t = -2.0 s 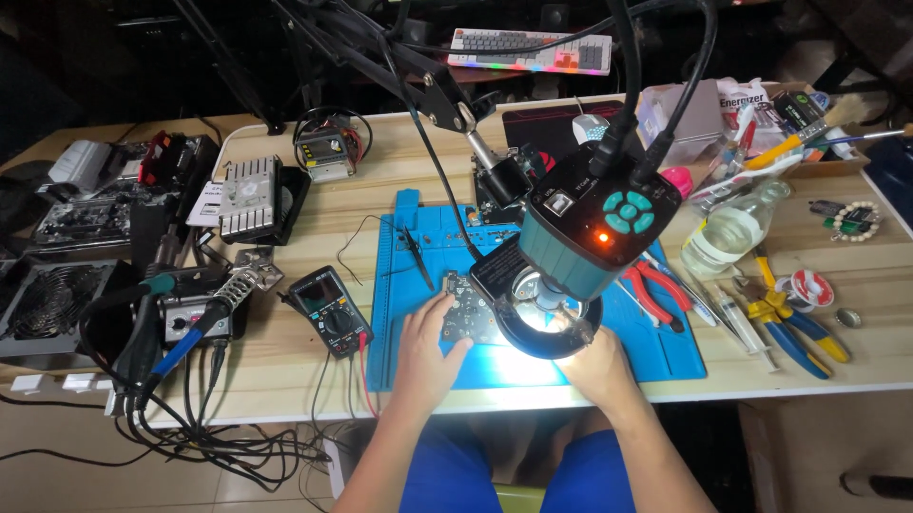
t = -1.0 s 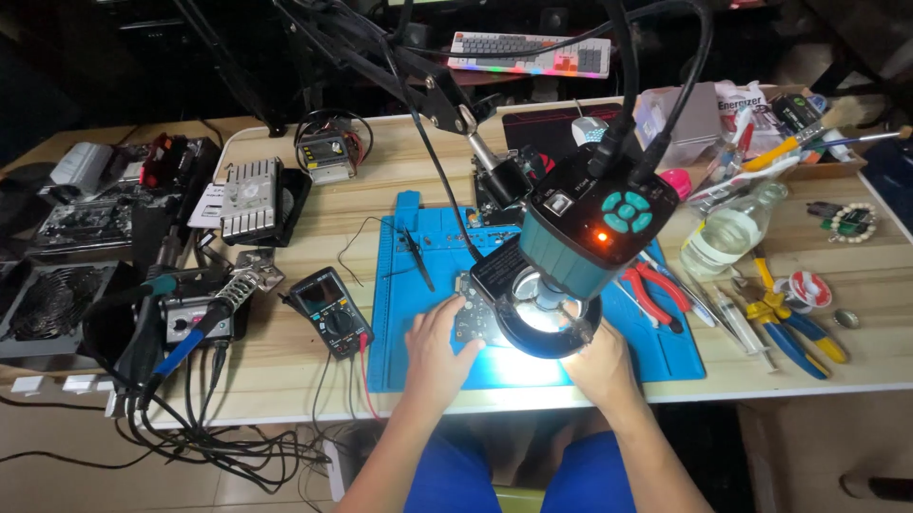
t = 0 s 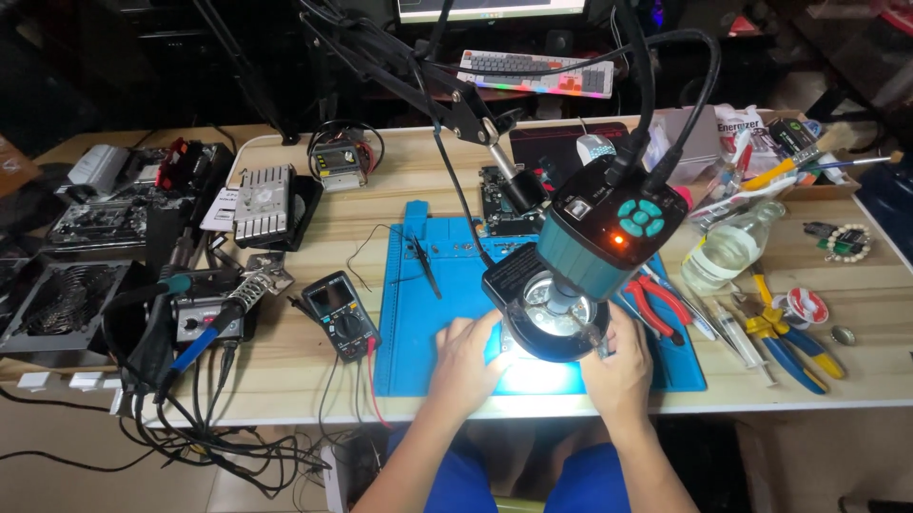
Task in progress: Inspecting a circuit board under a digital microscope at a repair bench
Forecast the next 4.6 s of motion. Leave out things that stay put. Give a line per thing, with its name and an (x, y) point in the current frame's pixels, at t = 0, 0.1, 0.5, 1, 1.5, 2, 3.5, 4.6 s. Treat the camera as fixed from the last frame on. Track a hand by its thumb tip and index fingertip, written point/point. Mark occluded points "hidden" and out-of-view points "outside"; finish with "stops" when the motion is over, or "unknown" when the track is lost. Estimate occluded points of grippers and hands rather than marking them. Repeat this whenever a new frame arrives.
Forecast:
dark graphics card circuit board with gold edge connector: (539, 342) (538, 342) (541, 342) (542, 344) (543, 346) (546, 347) (552, 355) (552, 357)
left hand: (507, 360)/(498, 316) (505, 361)/(499, 315) (497, 357)/(501, 314) (500, 356)/(502, 315) (503, 357)/(506, 315) (513, 366)/(509, 321) (523, 386)/(515, 327) (546, 405)/(505, 314)

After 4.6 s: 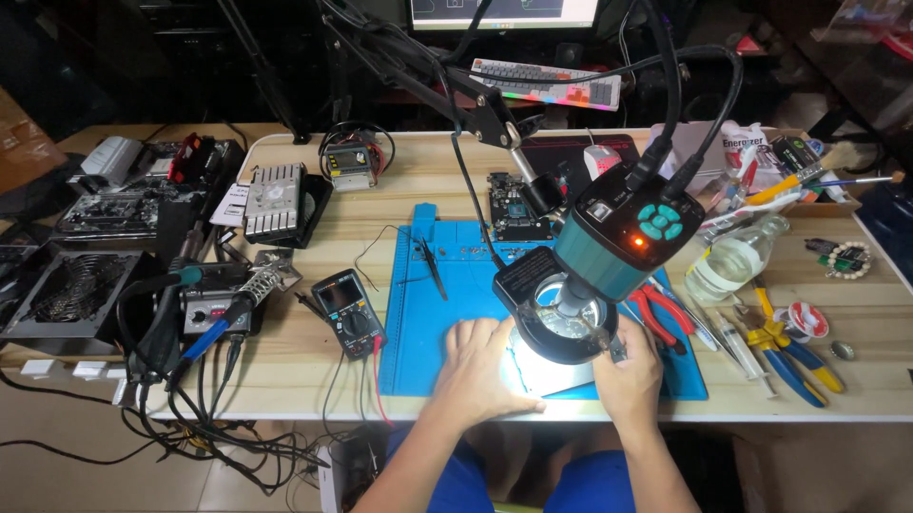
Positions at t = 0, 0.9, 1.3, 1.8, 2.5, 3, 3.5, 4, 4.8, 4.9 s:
left hand: (547, 409)/(509, 318) (547, 410)/(511, 322) (546, 411)/(511, 323) (546, 419)/(517, 328) (548, 419)/(517, 329) (548, 422)/(513, 338) (547, 430)/(511, 346) stops
right hand: (601, 343)/(608, 315) (602, 342)/(609, 316) (605, 345)/(617, 324) (609, 354)/(616, 330) (609, 354)/(615, 331) (611, 356)/(616, 330) (615, 354)/(618, 333) stops

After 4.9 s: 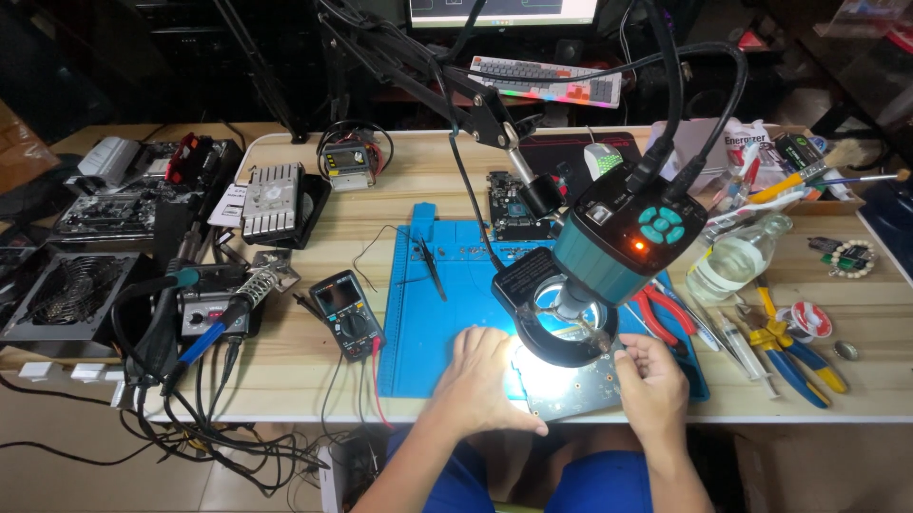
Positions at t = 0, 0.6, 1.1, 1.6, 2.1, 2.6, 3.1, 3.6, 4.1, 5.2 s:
dark graphics card circuit board with gold edge connector: (568, 375) (579, 381) (581, 382) (582, 384) (574, 375) (615, 392) (552, 392) (544, 384) (541, 382) (535, 375)
left hand: (547, 438)/(509, 353) (546, 440)/(514, 349) (547, 443)/(516, 349) (549, 441)/(517, 351) (522, 400)/(516, 333) (521, 385)/(509, 353) (529, 378)/(513, 371) (514, 361)/(520, 345) (512, 360)/(517, 344) (503, 348)/(502, 336)
right hand: (622, 354)/(622, 340) (631, 351)/(627, 340) (632, 349)/(626, 341) (633, 348)/(628, 341) (624, 355)/(628, 344) (669, 389)/(686, 390) (510, 436)/(510, 430) (607, 342)/(604, 342) (592, 353)/(594, 352) (587, 370)/(595, 381)

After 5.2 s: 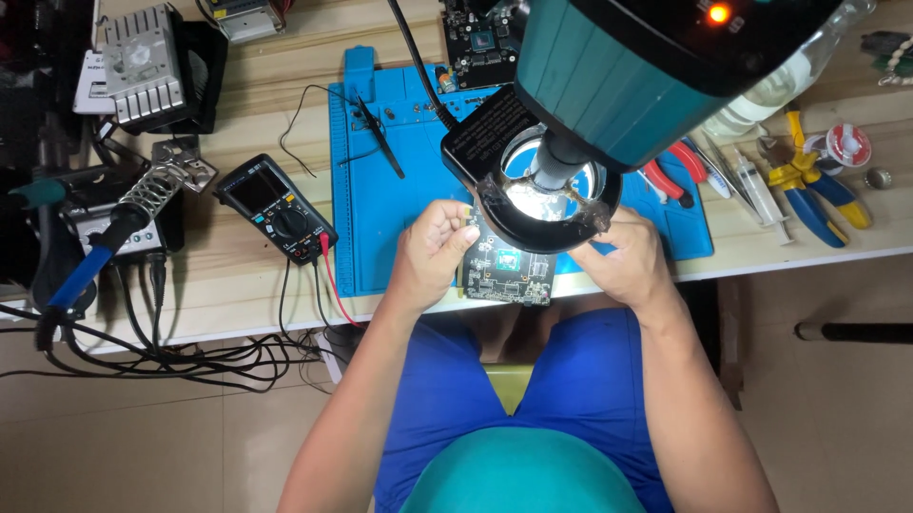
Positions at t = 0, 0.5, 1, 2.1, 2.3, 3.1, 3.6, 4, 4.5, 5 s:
dark graphics card circuit board with gold edge connector: (514, 254) (514, 253) (516, 253) (526, 273) (528, 274) (523, 262) (521, 258) stops
left hand: (473, 229)/(471, 214) (474, 230)/(472, 214) (469, 242)/(456, 178) (463, 238)/(465, 226) (465, 239)/(466, 226) (464, 219)/(461, 218) (464, 218)/(459, 216) (465, 220)/(461, 210) (466, 228)/(459, 217) (475, 221)/(466, 212)
right hand: (572, 240)/(582, 250) (569, 251)/(572, 249) (565, 250)/(567, 249) (569, 246)/(595, 263) (568, 248)/(585, 262) (574, 245)/(584, 258) (569, 250)/(588, 258) (559, 247)/(585, 253) (569, 252)/(584, 257) (551, 247)/(567, 251)

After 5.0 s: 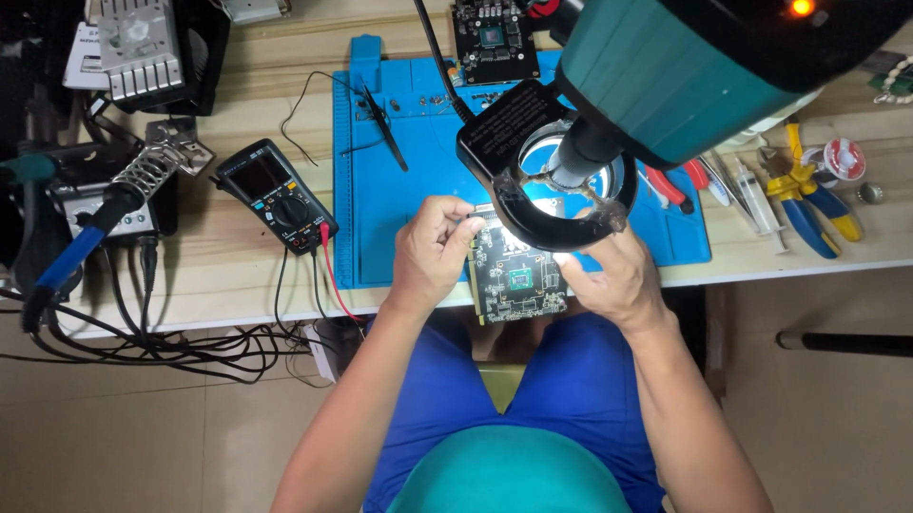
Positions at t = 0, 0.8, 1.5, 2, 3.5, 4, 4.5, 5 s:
right hand: (552, 248)/(568, 252) (561, 248)/(560, 240) (558, 246)/(554, 236) (564, 254)/(564, 245) (558, 260)/(555, 238) stops

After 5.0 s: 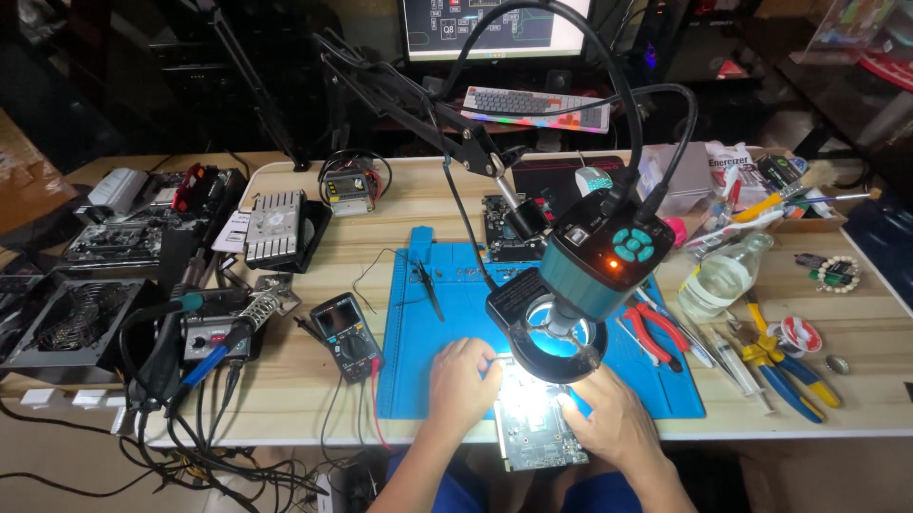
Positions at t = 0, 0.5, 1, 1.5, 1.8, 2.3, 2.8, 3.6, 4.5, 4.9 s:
right hand: (568, 399)/(558, 376) (568, 400)/(560, 381) (570, 402)/(558, 381) (568, 401)/(557, 377) (570, 402)/(558, 376) (570, 402)/(557, 374) (563, 400)/(573, 395) (566, 401)/(565, 394) (566, 402)/(553, 382) (570, 405)/(571, 403)

